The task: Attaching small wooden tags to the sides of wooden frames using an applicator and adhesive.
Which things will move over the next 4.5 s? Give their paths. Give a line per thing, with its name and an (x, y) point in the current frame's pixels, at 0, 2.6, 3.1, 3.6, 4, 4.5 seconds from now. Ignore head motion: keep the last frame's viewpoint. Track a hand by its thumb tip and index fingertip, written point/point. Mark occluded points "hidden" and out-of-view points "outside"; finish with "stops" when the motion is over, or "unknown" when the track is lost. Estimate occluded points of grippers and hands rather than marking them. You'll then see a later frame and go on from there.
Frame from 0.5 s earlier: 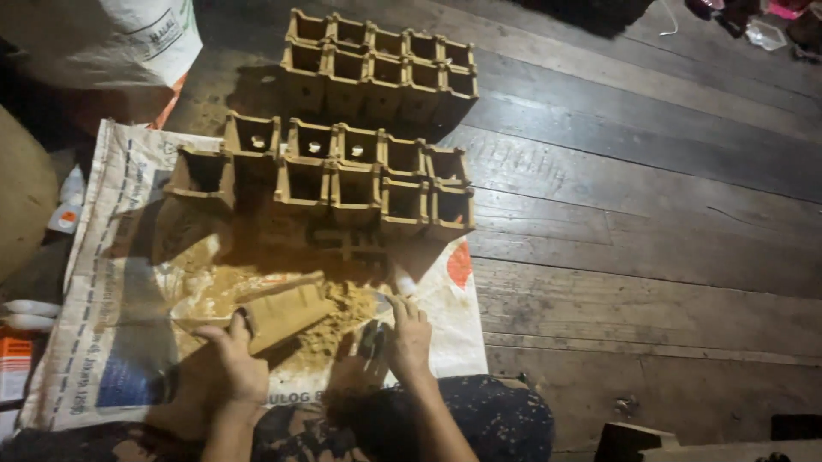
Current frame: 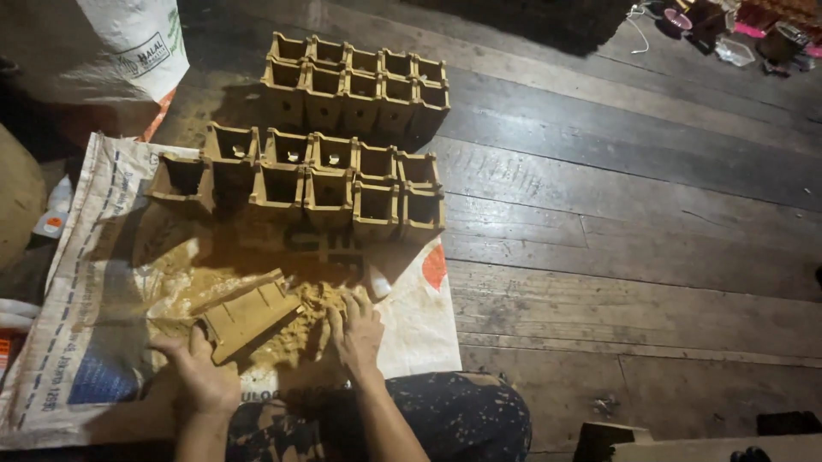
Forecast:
wooden box frame: (250, 317) (254, 299) (248, 304) (243, 295) (244, 291) (242, 288)
left hand: (141, 348)/(195, 325) (251, 342)/(210, 293) (238, 342)/(213, 307) (232, 330)/(205, 301) (157, 278)/(202, 295) (158, 277)/(202, 293)
right hand: (331, 310)/(343, 293) (398, 307)/(399, 302) (522, 236)/(539, 231) (380, 308)/(389, 288) (371, 309)/(379, 291) (372, 310)/(377, 294)

